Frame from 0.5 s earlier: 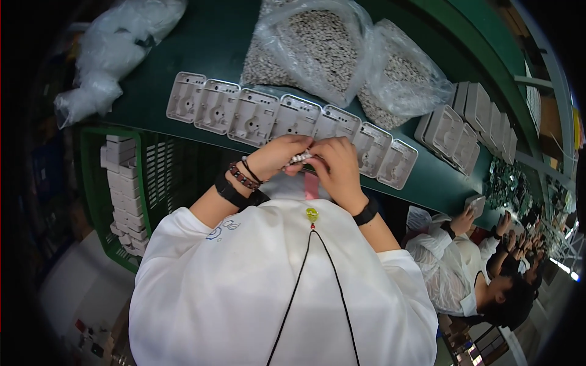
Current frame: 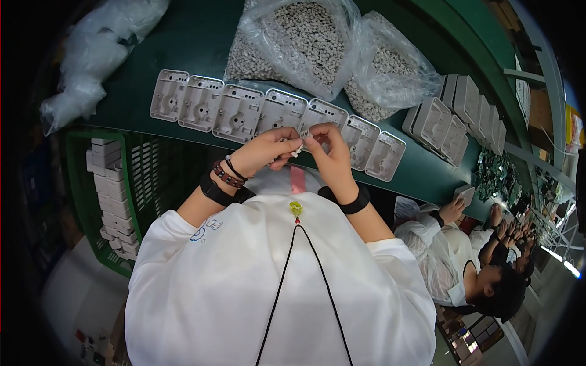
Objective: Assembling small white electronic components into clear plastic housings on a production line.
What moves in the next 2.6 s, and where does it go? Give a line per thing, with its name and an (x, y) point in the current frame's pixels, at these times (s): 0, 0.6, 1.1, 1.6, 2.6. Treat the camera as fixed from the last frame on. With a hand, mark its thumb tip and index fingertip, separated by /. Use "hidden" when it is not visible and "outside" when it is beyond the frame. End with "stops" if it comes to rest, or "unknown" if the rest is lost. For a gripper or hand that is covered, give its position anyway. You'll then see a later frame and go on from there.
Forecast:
handful of small white components: (296, 151) (288, 152) (269, 146) (251, 141) (239, 143)
small white button component: (305, 135) (303, 144) (305, 151) hidden hidden
left hand: (297, 139)/(297, 149) (298, 160)/(304, 161) (297, 161)/(299, 167) (261, 126)/(268, 129) (253, 119)/(250, 128)
right hand: (308, 139)/(311, 134) (314, 148)/(316, 137) (313, 156)/(313, 148) (335, 114)/(335, 112) (338, 116)/(336, 111)

